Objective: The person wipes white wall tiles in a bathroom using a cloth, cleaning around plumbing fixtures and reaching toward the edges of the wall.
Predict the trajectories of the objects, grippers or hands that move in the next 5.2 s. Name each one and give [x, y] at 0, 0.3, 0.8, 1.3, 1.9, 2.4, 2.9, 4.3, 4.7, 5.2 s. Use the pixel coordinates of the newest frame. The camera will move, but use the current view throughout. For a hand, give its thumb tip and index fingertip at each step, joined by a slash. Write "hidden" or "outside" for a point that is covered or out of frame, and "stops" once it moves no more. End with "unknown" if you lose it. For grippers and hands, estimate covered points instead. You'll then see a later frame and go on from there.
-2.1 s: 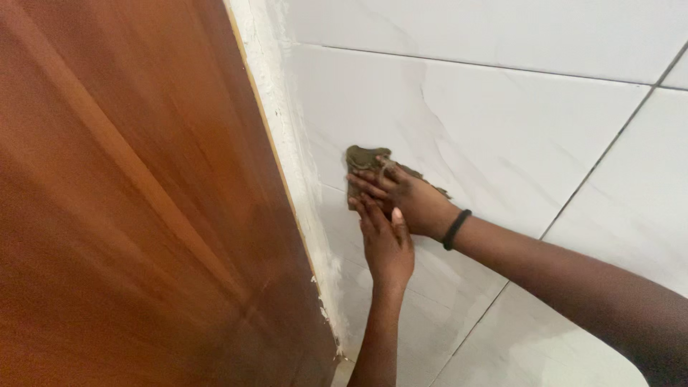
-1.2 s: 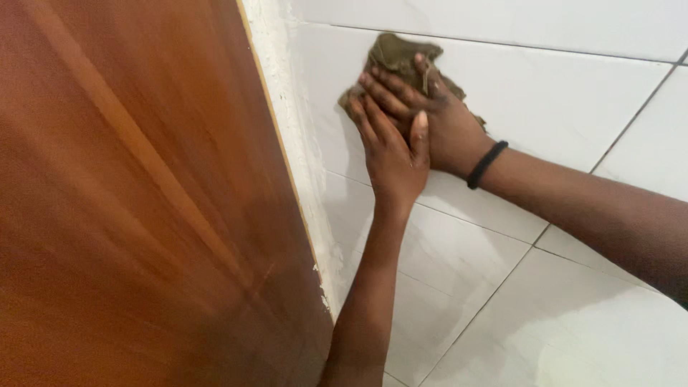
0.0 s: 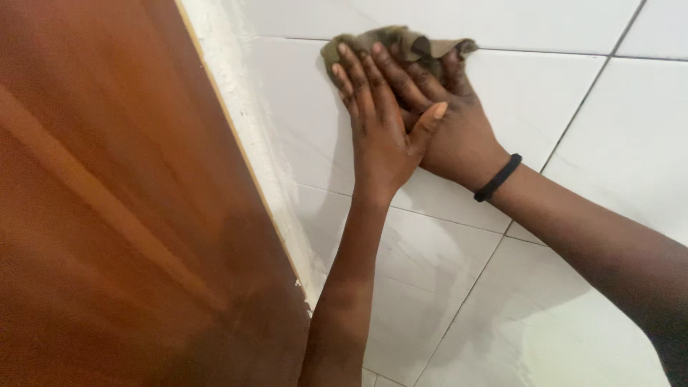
olive green cleaning cloth: [396, 62] [516, 113] [448, 251] [317, 237] [390, 299] [472, 334] [465, 300] [414, 165] [327, 227] [457, 249]
left hand: [446, 115]/[363, 57] [538, 198]/[491, 109] [479, 291]/[430, 237] [343, 252]/[297, 236] [412, 307]/[398, 295] [470, 357]/[461, 339] [433, 289]/[423, 284] [450, 198]/[413, 161] [381, 230]/[335, 214] [512, 268]/[474, 239]
right hand: [385, 132]/[373, 79] [466, 158]/[495, 111] [422, 270]/[426, 239] [332, 278]/[315, 251] [404, 326]/[391, 309] [483, 320]/[475, 311] [469, 274]/[459, 284] [383, 207]/[391, 154] [370, 220]/[336, 206] [432, 286]/[426, 250]

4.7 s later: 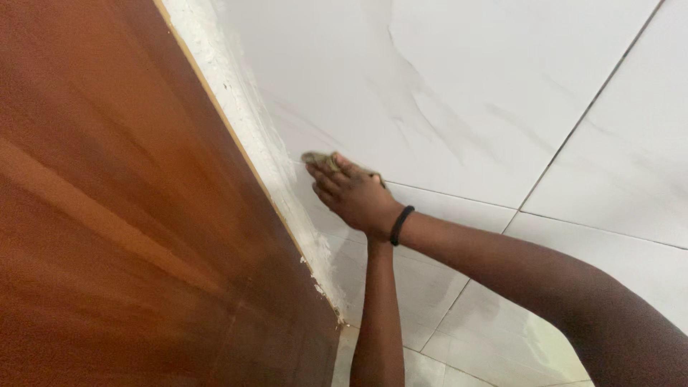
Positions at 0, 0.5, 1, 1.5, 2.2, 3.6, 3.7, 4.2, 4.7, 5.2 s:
olive green cleaning cloth: [339, 170] [477, 197] outside [647, 282] outside [684, 215] outside outside outside outside
left hand: [396, 174]/[348, 156] [534, 220]/[498, 187] [679, 271]/outside [675, 300]/outside outside outside outside outside outside outside
right hand: [385, 164]/[348, 147] [445, 234]/[442, 197] [632, 257]/[675, 226] [604, 309]/[624, 274] outside [672, 290]/[674, 231] outside outside outside outside

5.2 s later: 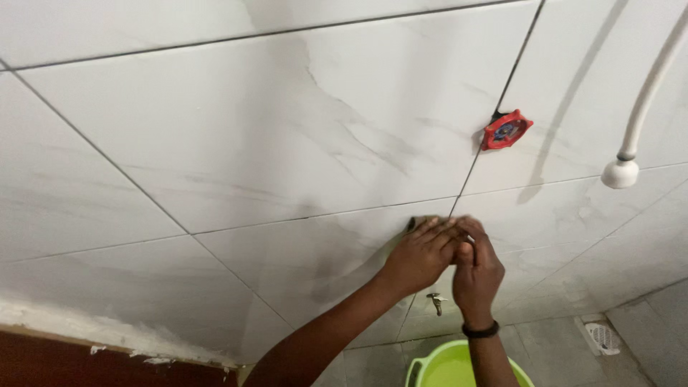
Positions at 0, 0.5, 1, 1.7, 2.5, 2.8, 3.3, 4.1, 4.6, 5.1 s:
olive green cleaning cloth: [435, 226] [424, 235] [299, 208] [328, 198] [178, 230] [165, 254] [265, 224] [378, 260] [378, 267] [382, 291]
left hand: [450, 250]/[455, 225] [406, 238]/[408, 223] [327, 254]/[333, 242] [333, 256]/[318, 225] [234, 251]/[196, 232] [232, 266]/[195, 251] [296, 250]/[278, 224] [374, 295]/[376, 266] [381, 299]/[355, 251] [376, 304]/[381, 276]
right hand: [464, 240]/[464, 221] [435, 231]/[451, 216] [297, 213]/[302, 214] [351, 203]/[342, 201] [191, 242]/[185, 232] [182, 264]/[174, 257] [283, 232]/[277, 224] [388, 271]/[390, 274] [392, 270]/[391, 254] [395, 289]/[383, 260]

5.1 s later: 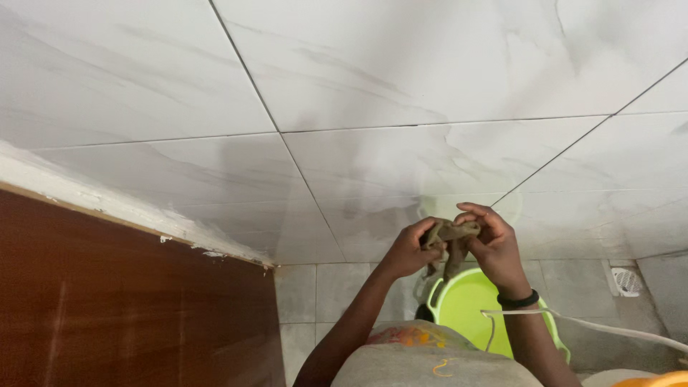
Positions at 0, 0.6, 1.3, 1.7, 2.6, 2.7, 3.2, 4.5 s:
olive green cleaning cloth: [451, 239] [441, 215] [449, 145] [353, 190] [454, 163] [488, 161] [496, 193] [350, 188]
left hand: [443, 251]/[448, 224] [431, 229]/[438, 207] [384, 227]/[380, 193] [363, 229]/[342, 197] [474, 188]/[472, 155] [501, 177]/[519, 151] [506, 203]/[531, 189] [375, 204]/[351, 177]
right hand: [467, 239]/[461, 208] [474, 231]/[466, 228] [394, 156]/[418, 131] [356, 215]/[352, 194] [426, 183]/[432, 158] [454, 175]/[471, 152] [446, 199]/[465, 180] [351, 208]/[342, 184]

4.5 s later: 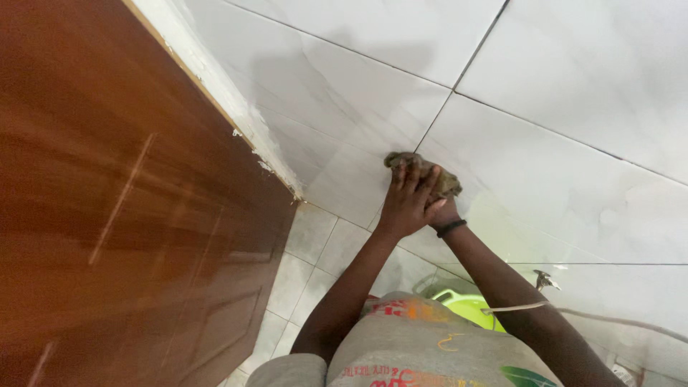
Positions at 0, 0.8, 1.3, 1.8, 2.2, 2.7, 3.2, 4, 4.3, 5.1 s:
olive green cleaning cloth: [424, 175] [437, 192] [424, 125] [359, 157] [328, 127] [391, 116] [466, 205] [517, 264] [571, 290] outside
left hand: [444, 201]/[437, 166] [417, 198]/[419, 178] [420, 137]/[405, 124] [362, 157]/[358, 155] [321, 111]/[316, 113] [422, 122]/[417, 119] [485, 228]/[486, 226] [535, 261]/[525, 251] [578, 325]/[573, 306] outside
right hand: [409, 193]/[412, 168] [467, 188]/[474, 187] [435, 133]/[446, 128] [370, 161]/[368, 159] [351, 147]/[348, 140] [408, 152]/[412, 153] [460, 226]/[468, 224] [552, 298]/[539, 294] [589, 309]/[574, 286] [632, 241]/[687, 244]

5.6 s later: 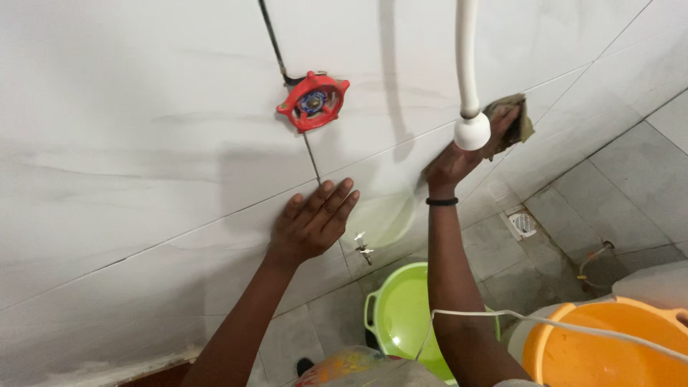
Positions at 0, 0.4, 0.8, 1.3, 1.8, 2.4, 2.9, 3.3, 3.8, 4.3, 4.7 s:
olive green cleaning cloth: [505, 124] [495, 158] [420, 161] [570, 97] [490, 171] [359, 209] [399, 155] [331, 172] [287, 225] [255, 170] [166, 233]
left hand: [342, 209]/[355, 186] [343, 206]/[356, 183] [349, 207]/[360, 186] [343, 202]/[359, 180] [342, 200]/[358, 178] [352, 201]/[354, 178] [349, 199]/[358, 176] [356, 216]/[346, 191] [330, 256]/[304, 228] [282, 218]/[254, 184] [198, 261]/[138, 248]
right hand: [462, 138]/[507, 113] [484, 156]/[510, 147] [381, 179]/[398, 154] [538, 108]/[577, 90] [481, 168]/[496, 163] [300, 227]/[326, 200] [358, 161]/[379, 144] [296, 194]/[292, 175] [262, 259]/[254, 239] [231, 202]/[230, 183] [178, 263]/[166, 251]

